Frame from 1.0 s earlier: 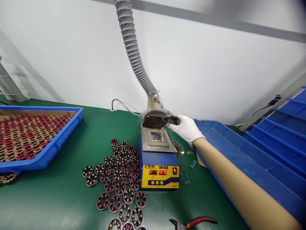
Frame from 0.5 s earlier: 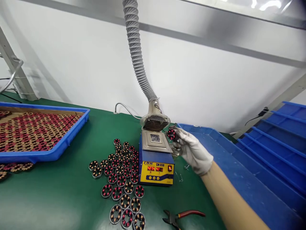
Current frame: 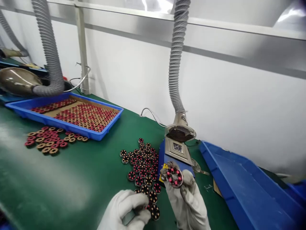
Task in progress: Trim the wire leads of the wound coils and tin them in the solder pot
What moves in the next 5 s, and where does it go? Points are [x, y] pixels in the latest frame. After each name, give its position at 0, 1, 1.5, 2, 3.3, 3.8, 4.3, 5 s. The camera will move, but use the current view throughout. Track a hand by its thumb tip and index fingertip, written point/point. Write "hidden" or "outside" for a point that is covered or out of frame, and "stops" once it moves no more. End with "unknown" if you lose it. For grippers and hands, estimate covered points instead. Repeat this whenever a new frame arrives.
wound coil ring: [175, 177] outside hidden hidden hidden hidden hidden hidden
wound coil ring: [125, 160] [125, 160] [125, 160] [125, 163] [176, 176] [177, 181] [177, 176] [178, 173]
left hand: [142, 211]/[146, 203] outside [30, 227]/[35, 212] [125, 165]/[126, 164] [177, 173]/[187, 168] [186, 195]/[186, 179] [188, 186]/[194, 165] [190, 186]/[197, 179]

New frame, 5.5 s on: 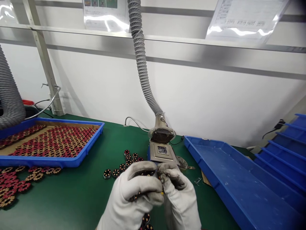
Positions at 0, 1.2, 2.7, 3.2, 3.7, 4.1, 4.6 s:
wound coil ring: [156, 182] [146, 173] [139, 178] [140, 176] [150, 172] [143, 180] [147, 177]
left hand: [155, 192]/[162, 186] [150, 187]/[151, 164] [134, 170]/[138, 169] [132, 169]/[136, 163] [139, 177]/[141, 161] [130, 170]/[133, 169] [126, 171]/[131, 166]
right hand: [161, 175]/[163, 177] [158, 177]/[151, 165] [152, 176]/[148, 166] [149, 177]/[148, 164] [162, 169]/[149, 165] [156, 175]/[146, 168] [159, 175]/[151, 165]

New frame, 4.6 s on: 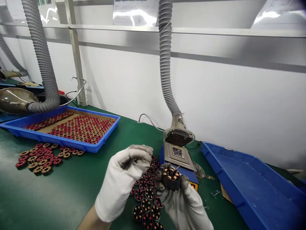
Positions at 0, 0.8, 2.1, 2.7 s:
wound coil ring: [171, 178] [167, 183] [161, 180] [168, 179]
left hand: [149, 167]/[155, 163] [166, 167]/[171, 164] [158, 162]/[158, 154] [160, 165]/[160, 151]
right hand: [182, 178]/[172, 166] [162, 184]/[168, 180] [159, 188]/[169, 184] [162, 184]/[174, 182]

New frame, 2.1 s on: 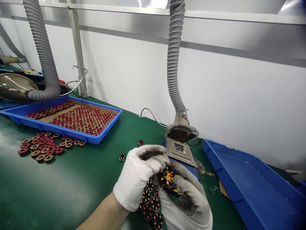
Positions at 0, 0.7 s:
wound coil ring: [167, 176] [175, 175]

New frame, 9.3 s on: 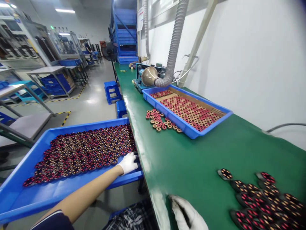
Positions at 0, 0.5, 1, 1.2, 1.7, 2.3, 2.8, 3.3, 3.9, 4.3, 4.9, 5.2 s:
wound coil ring: [225, 174] [225, 174] [248, 192] hidden hidden hidden hidden hidden hidden hidden hidden hidden
left hand: [141, 164]/[140, 158] [164, 169]/[163, 165] [255, 198]/[258, 199] unknown

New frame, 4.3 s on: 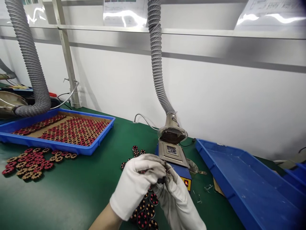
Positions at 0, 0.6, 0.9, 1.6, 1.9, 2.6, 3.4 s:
wound coil ring: [162, 173] [165, 174] [169, 174] [163, 178] [164, 177] [166, 176] [156, 181]
left hand: [158, 176]/[164, 170] [146, 163]/[152, 160] [162, 181]/[169, 171] [143, 164]/[149, 162] [151, 176]/[161, 179] [149, 160]/[150, 155] [152, 163]/[152, 153]
right hand: [167, 177]/[164, 164] [174, 174]/[165, 166] [177, 170]/[169, 167] [175, 177]/[163, 164] [174, 177]/[166, 163] [163, 182]/[174, 178] [154, 188]/[166, 186]

